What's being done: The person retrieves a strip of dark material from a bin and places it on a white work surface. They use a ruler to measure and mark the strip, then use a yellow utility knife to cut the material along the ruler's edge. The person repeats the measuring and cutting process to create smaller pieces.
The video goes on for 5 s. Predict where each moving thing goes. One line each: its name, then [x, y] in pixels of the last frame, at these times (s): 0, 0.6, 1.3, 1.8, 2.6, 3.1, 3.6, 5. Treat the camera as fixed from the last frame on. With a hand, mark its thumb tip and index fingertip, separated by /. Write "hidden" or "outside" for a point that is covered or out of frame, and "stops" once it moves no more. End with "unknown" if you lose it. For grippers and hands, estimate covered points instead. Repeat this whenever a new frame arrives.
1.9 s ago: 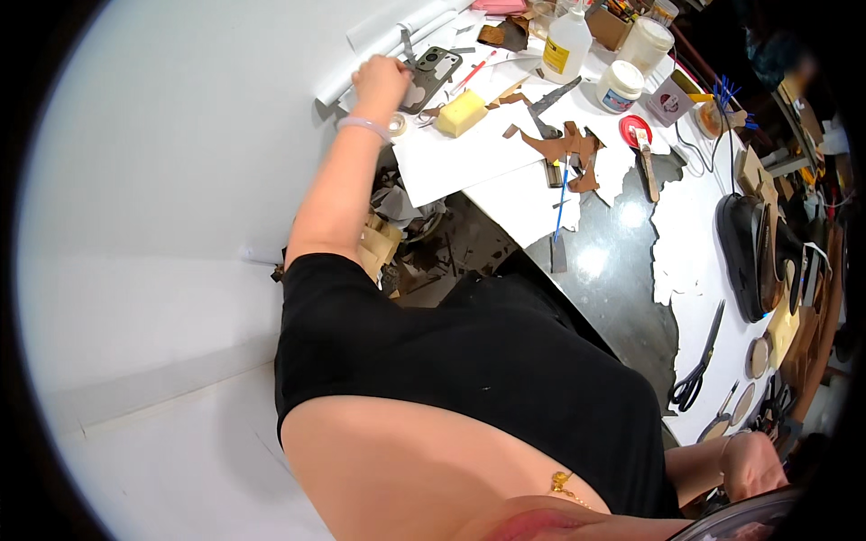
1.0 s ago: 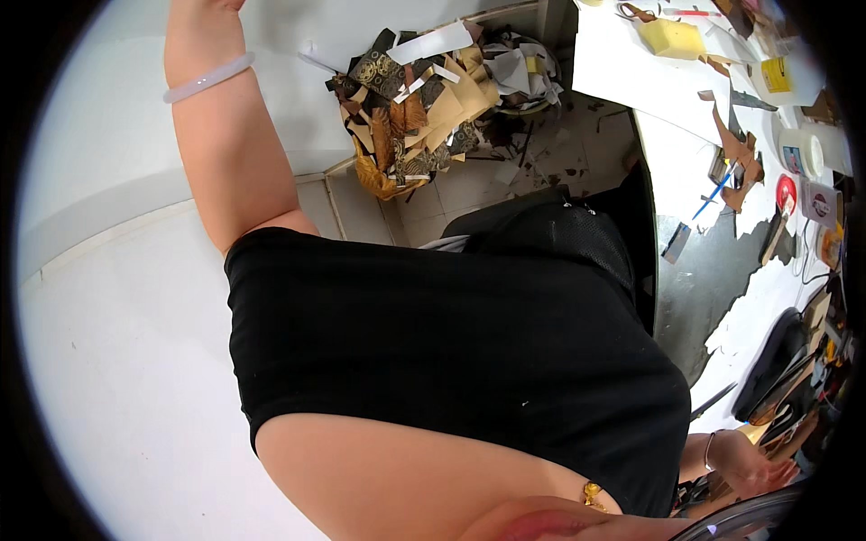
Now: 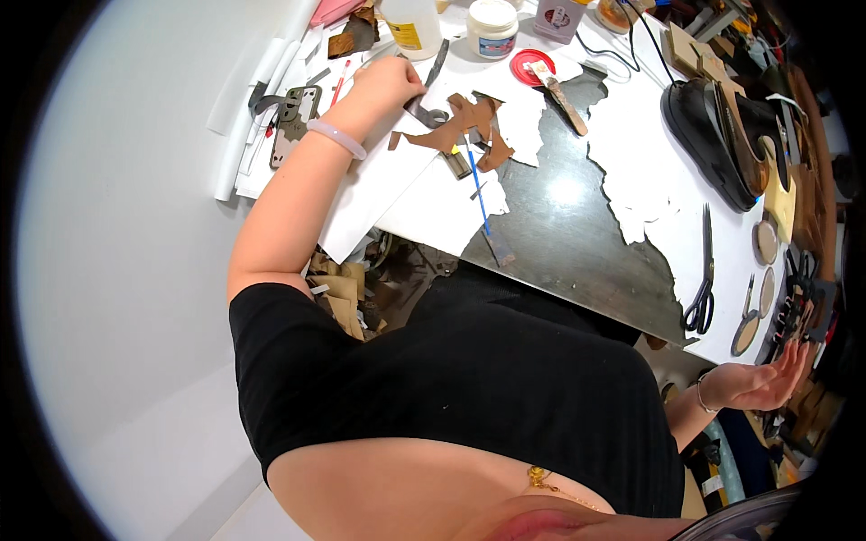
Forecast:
long narrow gray strip: [434, 69] [401, 51] [407, 82] [407, 82] hidden hidden hidden hidden
brown leather scrap: [464, 123] [464, 123] [464, 123] [460, 121] [463, 105] [457, 98] [457, 98] hidden
left hand: [422, 88]/[409, 83] [323, 24]/[310, 17] [331, 45]/[316, 28] [423, 92]/[410, 87] [404, 99]/[399, 88] [572, 168]/[552, 173] [618, 197]/[634, 185] [396, 284]/[406, 298]
right hand: [778, 373]/[802, 349] [778, 327]/[797, 306] [778, 338]/[797, 319] [774, 355]/[792, 341] [761, 339]/[782, 336] [759, 361]/[773, 357] [757, 363]/[766, 358] [692, 243]/[676, 251]

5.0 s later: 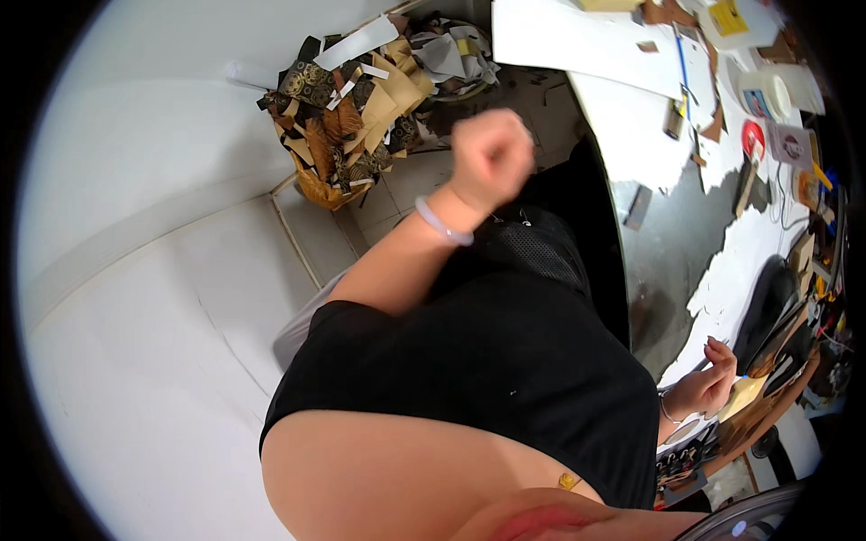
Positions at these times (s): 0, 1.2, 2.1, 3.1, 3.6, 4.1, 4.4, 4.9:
small dark scrap: hidden hidden hidden [435, 153] [442, 186] hidden hidden hidden
bunch of white paper scraps: [451, 58] [489, 84] [478, 95] [478, 95] [478, 95] [495, 86] [507, 109] [480, 115]
left hand: [529, 139]/[518, 160] [498, 135]/[510, 127] [455, 125]/[447, 124] [420, 157]/[425, 154] [424, 188]/[433, 185] [472, 102]/[482, 89] [481, 112]/[494, 88] [451, 123]/[463, 116]
right hand: [732, 362]/[710, 352] [669, 254]/[648, 257] [681, 249]/[658, 249] [665, 230]/[643, 231] [663, 227]/[642, 225] [663, 226]/[639, 228] stops

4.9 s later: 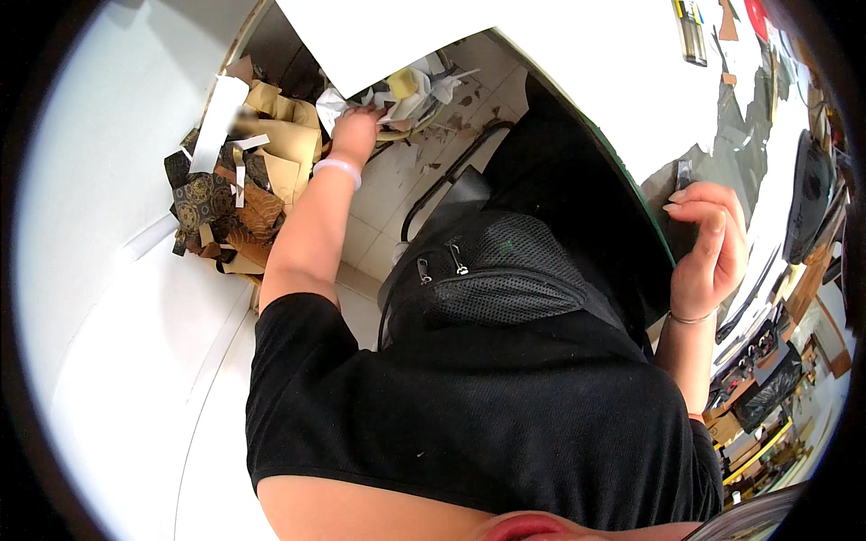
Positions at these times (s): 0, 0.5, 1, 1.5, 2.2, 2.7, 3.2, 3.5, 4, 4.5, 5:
bunch of white paper scraps: [399, 97] [394, 92] [403, 90] [398, 85] [393, 75] [400, 67] [381, 80] [380, 79] [379, 78] [405, 77] [398, 87]
left hand: [373, 125]/[382, 109] [396, 129]/[389, 103] [410, 81]/[378, 56] [354, 87]/[360, 64] [351, 75]/[353, 69] [389, 104]/[381, 82] [336, 84]/[335, 84] [331, 79]/[333, 82] [319, 76]/[324, 79] [384, 109]/[385, 90] [359, 111]/[356, 102]
right hand: [714, 209]/[679, 213] [715, 203]/[682, 207] [717, 210]/[684, 212] [714, 208]/[680, 213] [718, 217]/[682, 215] [721, 218]/[684, 216] [719, 218]/[684, 216] [720, 216]/[685, 214] [724, 219]/[687, 212] [723, 224]/[687, 219] [705, 202]/[682, 206]

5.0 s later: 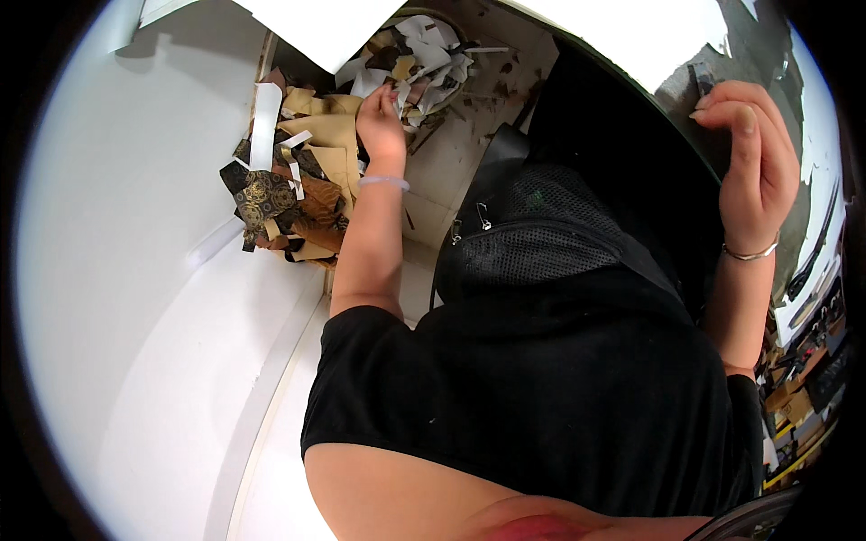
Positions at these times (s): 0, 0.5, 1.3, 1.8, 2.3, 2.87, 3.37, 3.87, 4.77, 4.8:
wide gray fabric strip: hidden hidden hidden hidden hidden hidden hidden [786, 141] [797, 187] [797, 188]
thin gray offcut strip: hidden hidden hidden hidden hidden hidden hidden [772, 180] [756, 95] [753, 88]
bunch of white paper scraps: [419, 65] [425, 62] hidden hidden [384, 79] stops
left hand: [394, 95]/[390, 87] [382, 69]/[381, 61] [472, 70]/[483, 47] [464, 62]/[468, 52] [484, 114]/[471, 111] [448, 133]/[452, 109] unknown
right hand: [733, 110]/[713, 121] [720, 100]/[702, 108] [758, 186]/[754, 181] [825, 200]/[815, 185] unknown

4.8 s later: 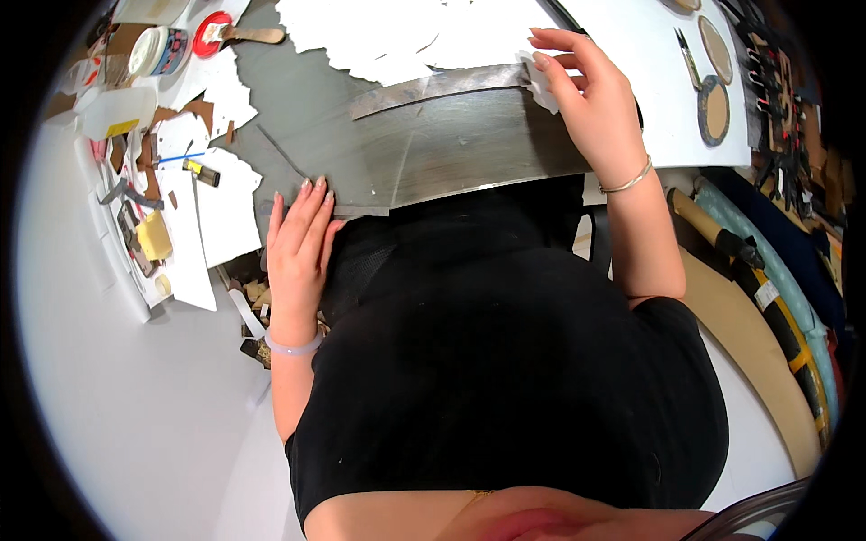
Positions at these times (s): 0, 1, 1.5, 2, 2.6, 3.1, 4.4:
wide gray fabric strip: [444, 84] [411, 93] [418, 91] [465, 41] [628, 71] [400, 125] [462, 44]
thin gray offcut strip: [287, 157] [124, 291] [139, 262] stops
left hand: [336, 223]/[329, 196] [99, 320]/[95, 310] [286, 247]/[279, 237] [262, 156]/[223, 122] [426, 93]/[427, 56] [423, 183]/[369, 107] [410, 71]/[416, 54]
right hand: [543, 58]/[536, 37] [458, 94]/[448, 78] [461, 105]/[461, 78] [496, 62]/[503, 53] [655, 82]/[652, 59] [432, 134]/[413, 97] [516, 56]/[505, 40]

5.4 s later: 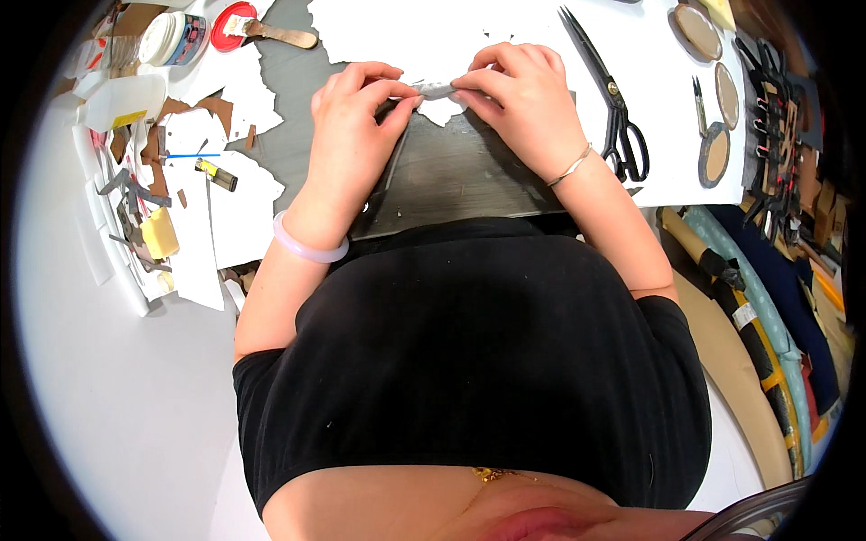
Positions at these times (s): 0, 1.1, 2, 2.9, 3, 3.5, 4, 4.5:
wide gray fabric strip: [436, 91] [404, 58] [497, 49] [470, 9] [435, 36] [430, 57] stops
left hand: [411, 102]/[407, 96] [374, 86]/[372, 79] [454, 120]/[459, 75] [393, 77]/[366, 25] [397, 82]/[385, 40] [380, 87]/[384, 72] [392, 80]/[390, 73] [391, 78]/[378, 75]
right hand: [467, 98]/[465, 85] [429, 67]/[413, 40] [482, 63]/[514, 38] [462, 17]/[469, 10] [434, 52]/[437, 45] [437, 71]/[440, 63] [443, 72]/[451, 65] [453, 63]/[471, 57]

